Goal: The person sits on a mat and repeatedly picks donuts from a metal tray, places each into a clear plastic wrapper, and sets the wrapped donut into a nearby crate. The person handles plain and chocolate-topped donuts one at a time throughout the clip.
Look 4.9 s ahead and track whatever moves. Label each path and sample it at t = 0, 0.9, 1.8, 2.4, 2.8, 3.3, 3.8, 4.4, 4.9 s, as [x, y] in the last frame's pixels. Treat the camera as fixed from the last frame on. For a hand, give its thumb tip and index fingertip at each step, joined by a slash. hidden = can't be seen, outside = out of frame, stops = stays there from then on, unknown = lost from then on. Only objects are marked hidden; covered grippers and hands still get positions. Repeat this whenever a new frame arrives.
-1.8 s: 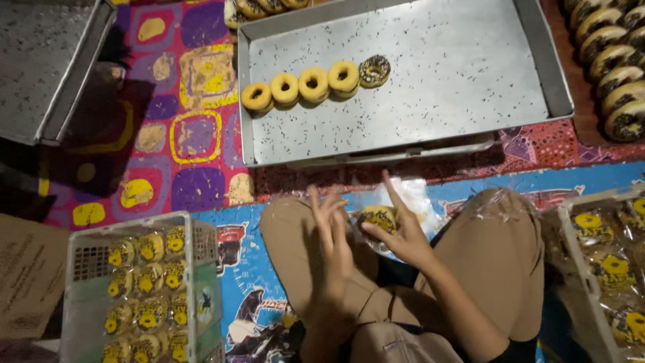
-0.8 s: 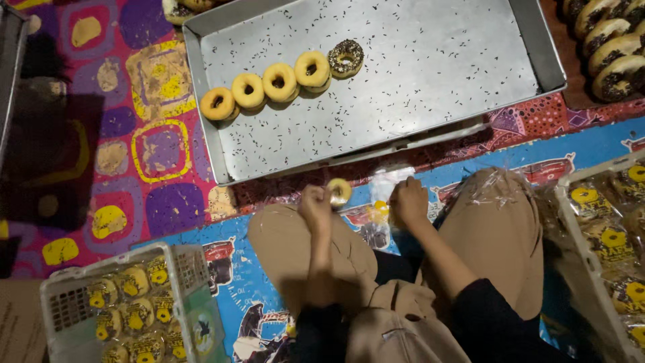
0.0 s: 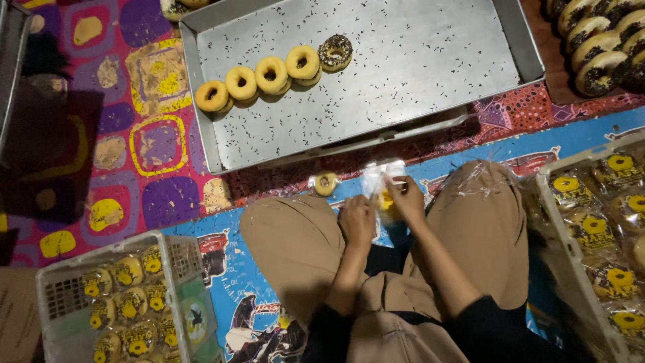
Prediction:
chocolate sprinkle donut: [336, 52] [336, 52] [336, 52] [336, 52] [352, 148] [334, 191] [403, 279] [341, 241] [344, 253]
clear wrapper with yellow logo: [384, 198] [387, 213] [495, 180] [271, 175] [284, 159] [321, 182] [400, 275] [341, 241] [342, 257]
left hand: [372, 205]/[368, 205] [373, 201]/[383, 202] [383, 172]/[378, 169] [249, 175]/[257, 168] [260, 159]/[270, 147] [315, 185]/[316, 158] [389, 251]/[398, 246] [323, 239]/[328, 218] [320, 228]/[326, 223]
right hand: [389, 185]/[395, 180] [380, 235]/[381, 209] [482, 195]/[484, 169] [347, 72]/[348, 31] [361, 161]/[371, 132] [366, 219]/[359, 206] [395, 253]/[387, 240] [449, 199]/[456, 178] [343, 244]/[339, 211]

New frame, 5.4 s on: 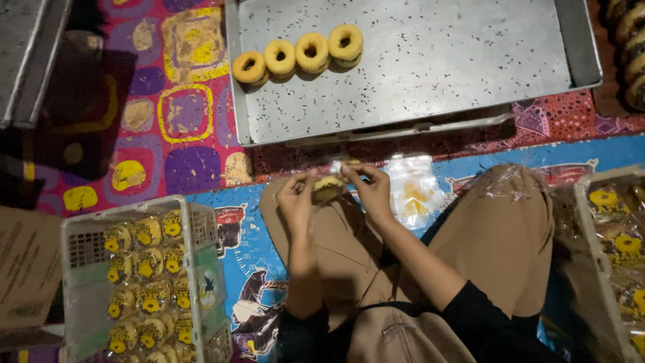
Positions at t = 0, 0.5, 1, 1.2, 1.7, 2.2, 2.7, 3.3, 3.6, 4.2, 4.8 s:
chocolate sprinkle donut: [326, 188] [346, 196] [354, 165] [350, 162] stops
golden donut with chocolate top: [346, 42] [346, 42] [346, 42] [346, 42] [346, 42] [326, 43] [339, 170] [340, 186] [399, 230] [385, 214] [375, 203]
clear wrapper with yellow logo: [326, 186] [346, 196] [354, 167] [350, 162] stops
clear wrapper with yellow logo: hidden hidden [408, 197] [402, 201] [344, 144] [275, 157] [323, 165] [336, 189] [401, 240] [403, 251] [372, 204]
left hand: [314, 179]/[313, 180] [335, 200]/[320, 194] [347, 166]/[338, 165] [360, 174]/[337, 161] [318, 175]/[313, 149] [248, 156]/[261, 142] [298, 171]/[313, 154] [350, 199]/[359, 152] [352, 191]/[366, 176] [397, 237]/[391, 238] [346, 225]/[324, 195]
right hand: [349, 176]/[347, 178] [403, 194]/[403, 191] [403, 189]/[404, 189] [408, 197]/[402, 193] [349, 196]/[343, 146] [323, 61]/[338, 40] [356, 192]/[360, 166] [400, 221]/[408, 219] [409, 227]/[399, 213] [409, 236]/[407, 223] [363, 220]/[376, 170]

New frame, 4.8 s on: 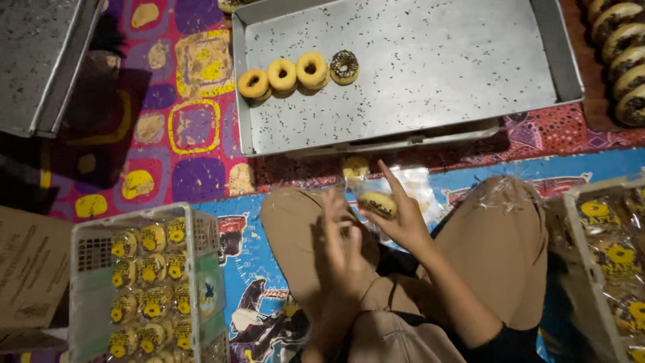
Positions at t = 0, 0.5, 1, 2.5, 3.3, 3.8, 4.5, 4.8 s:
golden donut with chocolate top: [378, 205] [346, 238] [326, 228] [357, 167] stops
clear wrapper with yellow logo: [375, 204] [346, 231] [328, 227] [357, 169] stops
clear wrapper with yellow logo: hidden hidden hidden [416, 200] [398, 201] [402, 166] [398, 109] [310, 134]
left hand: [349, 221]/[329, 192] [332, 199]/[332, 205] [320, 228]/[316, 231] [413, 196]/[411, 185] [396, 183]/[402, 189] [395, 184]/[396, 155] [422, 164]/[429, 132] [274, 135]/[281, 121]
right hand: [366, 220]/[380, 173] [357, 198]/[355, 199] [358, 227]/[362, 230] [419, 197]/[419, 188] [413, 217]/[406, 198] [413, 205]/[406, 191] [395, 144]/[385, 113] [333, 168]/[322, 143]

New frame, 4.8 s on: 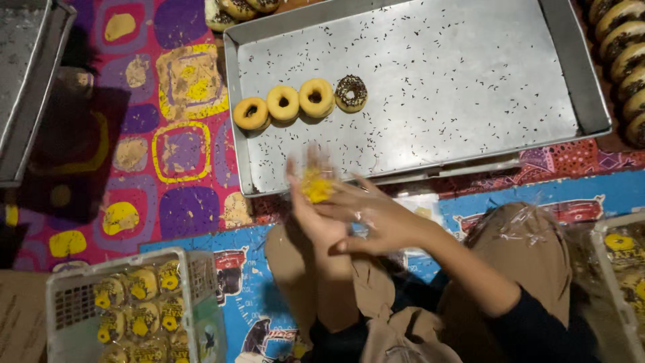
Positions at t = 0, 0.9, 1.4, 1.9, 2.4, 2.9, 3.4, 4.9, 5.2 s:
chocolate sprinkle donut: [351, 93] [385, 227] [425, 293] [452, 344] [406, 302] [404, 270] [363, 256] [359, 203] [359, 203]
clear wrapper with yellow logo: [319, 188] [379, 229] [431, 312] [460, 357] [410, 309] [404, 272] [364, 253] [359, 205] [359, 205]
left hand: [279, 189]/[285, 171] [343, 216]/[351, 193] [376, 236]/[370, 214] [442, 314]/[441, 304] [400, 290]/[411, 274] [372, 290]/[357, 253] [341, 245]/[337, 248] [394, 252]/[393, 243] [397, 251]/[396, 244]
right hand: [347, 229]/[333, 198] [393, 259]/[407, 222] [443, 308]/[436, 302] [467, 333]/[450, 316] [494, 235]/[499, 227] [392, 286]/[407, 228] [380, 234]/[378, 235] [412, 221]/[412, 212] [398, 226]/[418, 213]

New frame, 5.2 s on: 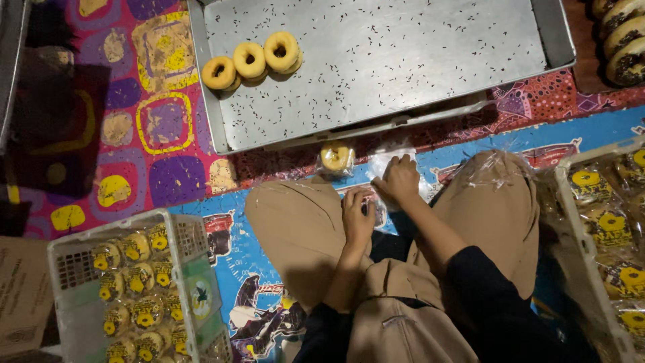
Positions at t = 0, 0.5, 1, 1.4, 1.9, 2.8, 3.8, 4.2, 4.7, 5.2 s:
golden donut with chocolate top: [281, 50] [281, 50] [281, 50] [281, 50] [281, 50] [281, 50] [323, 167] [304, 165] [388, 247] [377, 247]
clear wrapper with yellow logo: hidden hidden [400, 169] [391, 215] [385, 230] [426, 163] [273, 154] [295, 162] [388, 246] [377, 245]
left hand: [372, 200]/[371, 194] [370, 201]/[370, 196] [371, 202]/[369, 196] [378, 191]/[381, 189] [376, 190]/[382, 191] [430, 207]/[433, 191] [247, 154]/[253, 138] [284, 166]/[294, 139] [361, 216]/[379, 197] [363, 233]/[372, 225]
right hand: [377, 180]/[396, 166] [378, 182]/[392, 166] [394, 171]/[402, 169] [417, 197]/[422, 178] [385, 216]/[386, 205] [407, 198]/[413, 165] [333, 179]/[334, 142] [337, 198]/[334, 165] [375, 221]/[369, 199] [418, 189]/[415, 181]

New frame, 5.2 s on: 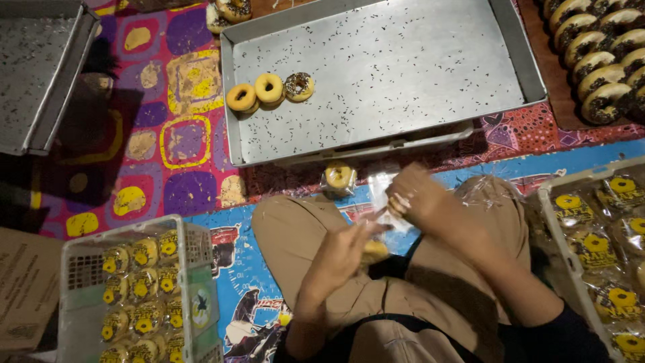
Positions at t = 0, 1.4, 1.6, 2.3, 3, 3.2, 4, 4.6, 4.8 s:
golden donut with chocolate top: [373, 250] [322, 236] [354, 212] stops
chocolate sprinkle donut: [298, 87] [298, 87] [298, 87] [298, 87] [298, 87] [301, 83] [305, 181] [393, 253] [390, 254]
clear wrapper with yellow logo: [373, 247] [324, 237] [354, 212] stops
clear wrapper with yellow logo: hidden hidden hidden [391, 209] [254, 185] [252, 177] [299, 179] [390, 250] [387, 253]
left hand: [360, 234]/[369, 230] [310, 234]/[295, 226] [342, 213]/[333, 203] [389, 202]/[389, 196] [229, 184]/[239, 178] [227, 177]/[242, 164] [298, 177]/[296, 150] [378, 231]/[384, 229] [374, 236]/[374, 235]
right hand: [412, 197]/[409, 189] [350, 233]/[351, 239] [392, 195]/[390, 184] [403, 217]/[398, 213] [301, 104]/[304, 72] [305, 99]/[308, 70] [342, 204]/[338, 184] [373, 222]/[372, 205] [387, 233]/[366, 217]

